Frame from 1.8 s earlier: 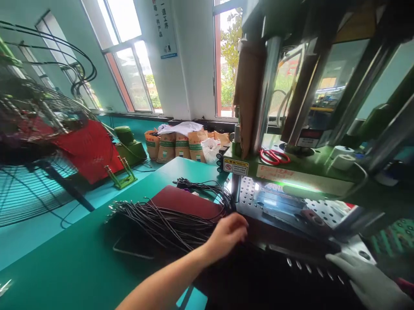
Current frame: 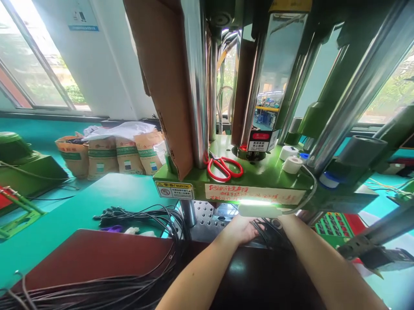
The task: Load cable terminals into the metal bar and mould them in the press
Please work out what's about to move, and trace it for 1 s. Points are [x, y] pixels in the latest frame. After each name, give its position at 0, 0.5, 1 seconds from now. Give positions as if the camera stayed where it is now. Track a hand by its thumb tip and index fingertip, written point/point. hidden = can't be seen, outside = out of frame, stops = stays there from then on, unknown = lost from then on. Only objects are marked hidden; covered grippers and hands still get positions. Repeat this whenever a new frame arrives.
metal bar fitted with black cables: [262, 221] [248, 211] [249, 210]
left hand: [259, 207]/[265, 211] [231, 209]/[229, 203] [232, 204]/[233, 205]

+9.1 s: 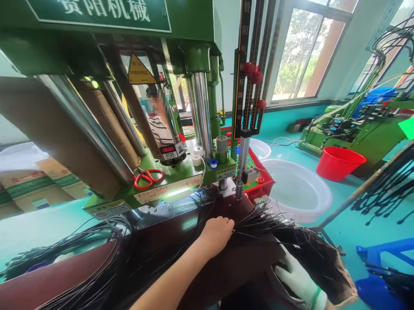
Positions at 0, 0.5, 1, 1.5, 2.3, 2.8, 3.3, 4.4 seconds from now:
black cable bunch with metal terminals: [249, 226] [249, 210] [258, 200] [256, 196] [258, 201] [254, 206] [259, 206] [260, 205]
left hand: [232, 232]/[230, 231] [223, 218]/[217, 229] [234, 220]/[234, 228] [241, 205]/[242, 209] [242, 208]/[240, 214] [238, 211]/[235, 216] [246, 215]/[242, 222] [242, 215]/[239, 221]

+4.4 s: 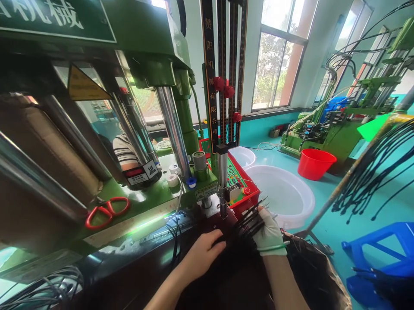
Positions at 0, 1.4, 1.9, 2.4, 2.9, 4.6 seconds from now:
black cable bunch with metal terminals: [245, 226] [238, 218] [235, 215] [232, 238] outside [215, 289]
left hand: [225, 243]/[223, 249] [221, 239]/[224, 245] [218, 241]/[222, 245] [216, 277]/[221, 286] outside [229, 284]/[223, 294]
right hand: [259, 208]/[259, 206] [278, 201]/[264, 202] [261, 206]/[260, 206] [243, 230]/[224, 221] outside [235, 273]/[235, 281]

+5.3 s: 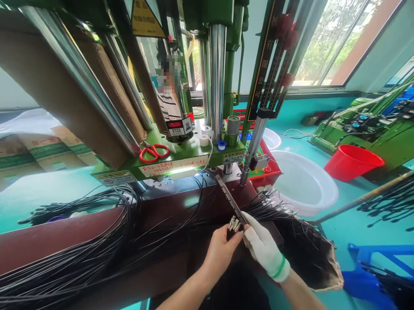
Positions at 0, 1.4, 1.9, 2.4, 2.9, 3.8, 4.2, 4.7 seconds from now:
slotted metal bar: hidden [234, 205] [233, 207] [232, 207] [234, 209] [231, 214] stops
black cable bunch with metal terminals: [233, 230] [215, 219] [218, 221] [221, 219] [221, 219] [218, 218] [218, 217] [212, 219]
left hand: [242, 230]/[239, 236] [219, 210]/[221, 221] [232, 217]/[226, 227] [229, 215]/[226, 224] [230, 215]/[225, 233] [221, 211]/[217, 230] [224, 209]/[216, 229] [216, 209]/[218, 223]

